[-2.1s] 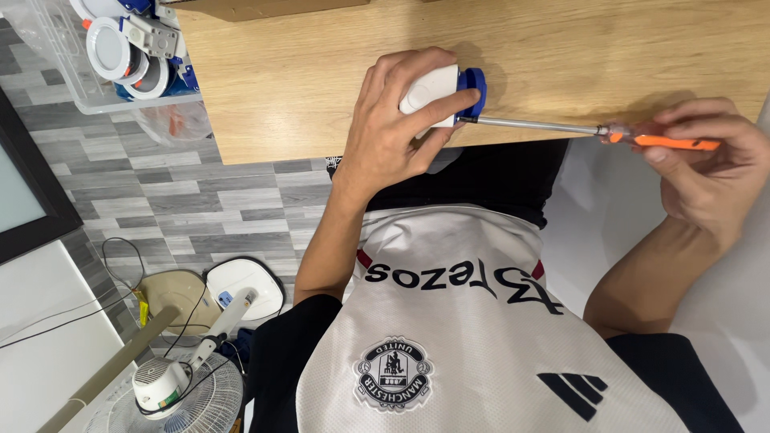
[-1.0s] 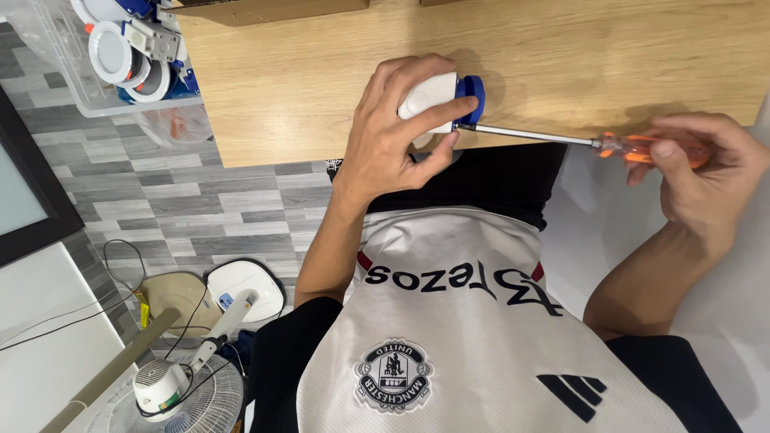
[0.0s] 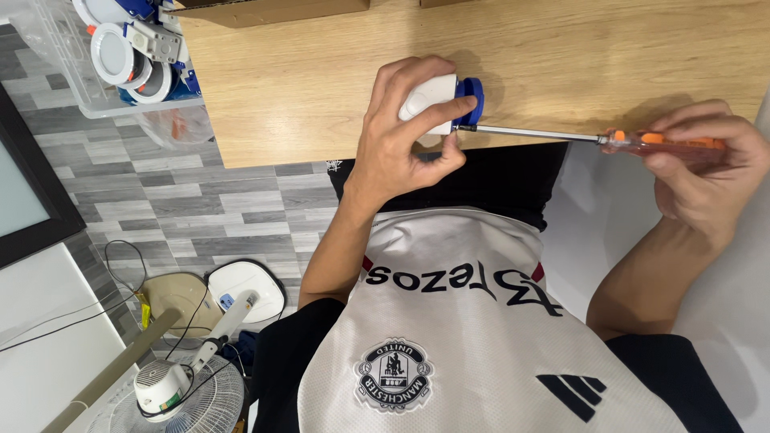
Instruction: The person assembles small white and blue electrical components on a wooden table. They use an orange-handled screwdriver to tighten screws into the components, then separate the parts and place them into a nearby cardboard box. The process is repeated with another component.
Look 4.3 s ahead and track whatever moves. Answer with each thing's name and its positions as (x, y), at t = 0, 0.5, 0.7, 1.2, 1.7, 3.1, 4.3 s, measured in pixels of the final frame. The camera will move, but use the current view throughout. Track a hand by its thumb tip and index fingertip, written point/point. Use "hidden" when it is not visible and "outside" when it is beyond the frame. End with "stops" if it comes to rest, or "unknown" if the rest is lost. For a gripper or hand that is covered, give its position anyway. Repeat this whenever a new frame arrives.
orange-handled screwdriver: (599, 138) (599, 135) (595, 134) (601, 137) (622, 145) (623, 132) (602, 142)
left hand: (452, 126)/(472, 102) (451, 125)/(471, 103) (451, 124)/(471, 102) (454, 121)/(469, 104) (473, 139)/(468, 131) (475, 142)/(462, 100) (459, 131)/(477, 111)
right hand: (650, 158)/(674, 136) (653, 146)/(664, 132) (662, 143)/(659, 114) (660, 148)/(672, 136) (691, 160)/(705, 150) (707, 150)/(710, 136) (688, 139)/(675, 133)

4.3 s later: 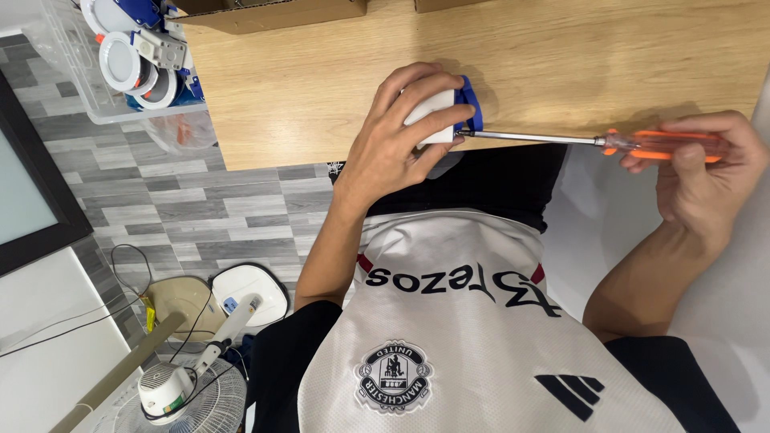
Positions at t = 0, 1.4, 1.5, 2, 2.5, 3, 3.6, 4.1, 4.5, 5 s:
orange-handled screwdriver: (598, 142) (587, 147) (585, 147) (581, 150) (585, 143) (588, 144) (587, 144) (586, 152) (587, 150) (590, 144)
right hand: (682, 138)/(671, 133) (643, 157)/(643, 135) (638, 162)/(641, 136) (660, 138)/(633, 127) (622, 160)/(650, 136) (635, 153)/(659, 130) (631, 157)/(656, 122) (642, 145)/(644, 123) (649, 166)/(643, 121) (637, 156)/(665, 128)

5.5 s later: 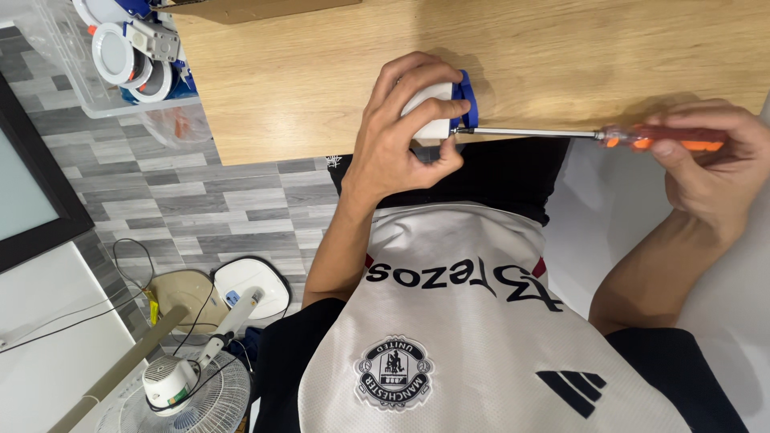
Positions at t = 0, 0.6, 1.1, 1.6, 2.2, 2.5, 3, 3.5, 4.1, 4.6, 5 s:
orange-handled screwdriver: (597, 135) (602, 129) (602, 130) (609, 133) (653, 105) (619, 80) (584, 46) stops
white plastic socket housing: (427, 109) (428, 108) (427, 109) (428, 107) (433, 113) (433, 113) (437, 112) (445, 114) (417, 84) (394, 71) (394, 71)
blue flip-lid socket with black back: (466, 99) (467, 97) (466, 98) (465, 101) (469, 109) (469, 109) (473, 110) (473, 109) (483, 88) (507, 92) (538, 99)
thin black rubber gasket: hidden hidden hidden hidden hidden hidden hidden hidden (489, 86) (517, 91) (541, 93)
left hand: (451, 132)/(464, 110) (453, 127)/(466, 109) (453, 126)/(464, 108) (460, 126)/(464, 113) (401, 87)/(398, 90) outside (446, 107)/(433, 88) (448, 106)/(465, 76) (417, 74)/(428, 51) (501, 73)/(532, 71) (541, 68)/(573, 61)
right hand: (653, 140)/(673, 122) (653, 142)/(687, 113) (647, 145)/(680, 119) (653, 150)/(676, 123) (699, 127)/(729, 113) (655, 97)/(684, 87) (617, 61)/(626, 53) (460, 143)/(470, 59) (474, 113)/(492, 45) (483, 105)/(522, 40) (497, 116)/(551, 46)

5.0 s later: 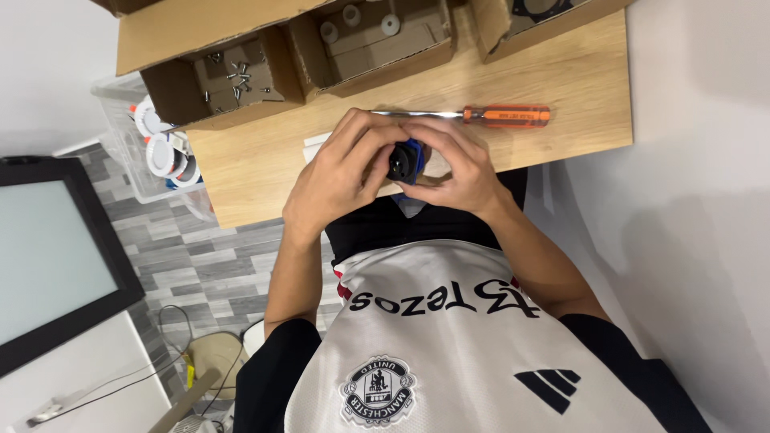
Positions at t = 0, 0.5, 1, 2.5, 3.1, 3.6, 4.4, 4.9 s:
orange-handled screwdriver: (458, 115) (458, 115) (458, 115) (448, 114) (449, 188) (425, 219) (411, 222) (404, 230)
blue flip-lid socket with black back: (407, 160) (419, 145) (407, 155) (349, 213) (347, 207) (357, 213) (351, 220) (339, 221)
thin black rubber gasket: (405, 156) (407, 122) hidden hidden hidden hidden hidden hidden
left hand: (395, 141)/(409, 135) (376, 119)/(398, 119) (504, 7)/outside (359, 222)/(350, 195) (348, 221)/(349, 197) (359, 224)/(362, 198) (351, 228)/(357, 210) (341, 228)/(348, 206)
right hand: (390, 174)/(404, 126) (404, 166)/(430, 115) (397, 166)/(422, 129) (421, 120)/(421, 100) (462, 192)/(432, 185) (441, 217)/(408, 218) (427, 221)/(397, 218) (419, 227)/(393, 227)

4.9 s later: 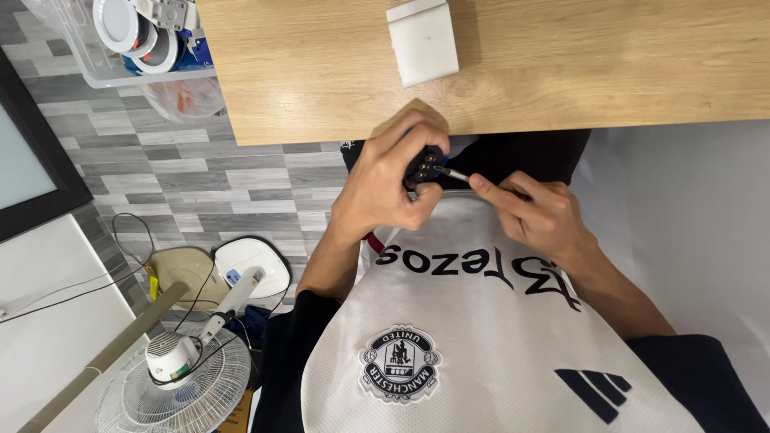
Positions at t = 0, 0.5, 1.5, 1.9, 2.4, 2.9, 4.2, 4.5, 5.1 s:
orange-handled screwdriver: (476, 182) (469, 191) (475, 187) (465, 187) (534, 153) (629, 75) (616, 63) stops
blue flip-lid socket with black back: (426, 166) (432, 169) (433, 163) (435, 162) (408, 156) (439, 176) (483, 157) (480, 172) (472, 172)
left hand: (427, 176)/(454, 151) (428, 183)/(457, 161) (432, 172)/(465, 144) (432, 174)/(462, 148) (410, 171)/(429, 138) (465, 203)/(446, 147) (445, 134)/(488, 131) (455, 143)/(501, 159) (445, 147)/(491, 146)
right hand: (504, 183)/(472, 179) (478, 201)/(457, 187) (498, 188)/(472, 182) (479, 196)/(458, 187) (551, 159)/(530, 146) (616, 50)/(573, 57) (492, 190)/(497, 134) (536, 114)/(543, 171) (465, 187)/(488, 148)

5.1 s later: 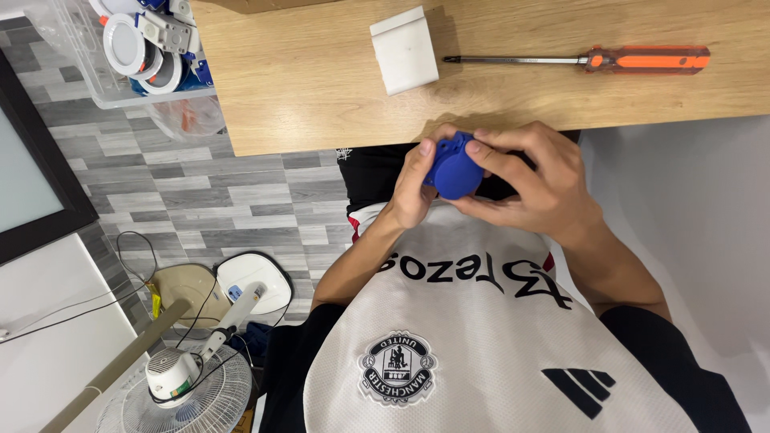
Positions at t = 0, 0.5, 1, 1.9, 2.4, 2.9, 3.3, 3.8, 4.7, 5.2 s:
white plastic socket housing: (404, 51) (404, 51) (404, 51) (404, 51) (404, 51) (404, 51) (404, 51) (405, 56) (477, 113) (466, 116)
blue flip-lid socket with black back: (455, 168) (459, 158) (471, 157) (476, 142) (448, 29) hidden hidden hidden hidden hidden
left hand: (427, 145)/(472, 144) (453, 169)/(474, 117) (497, 180)/(480, 123) (479, 171)/(467, 109) (448, 76)/(434, 5) outside (417, 74)/(378, 14) (425, 92)/(381, 33) (460, 177)/(438, 77) (463, 165)/(437, 77)
right hand: (448, 183)/(466, 143) (477, 188)/(499, 122) (498, 157)/(502, 128) (498, 158)/(509, 114) (501, 131)/(519, 94) (481, 136)/(484, 111) (481, 134)/(479, 115) (483, 129)/(483, 104) (495, 157)/(523, 80) (480, 173)/(509, 99)

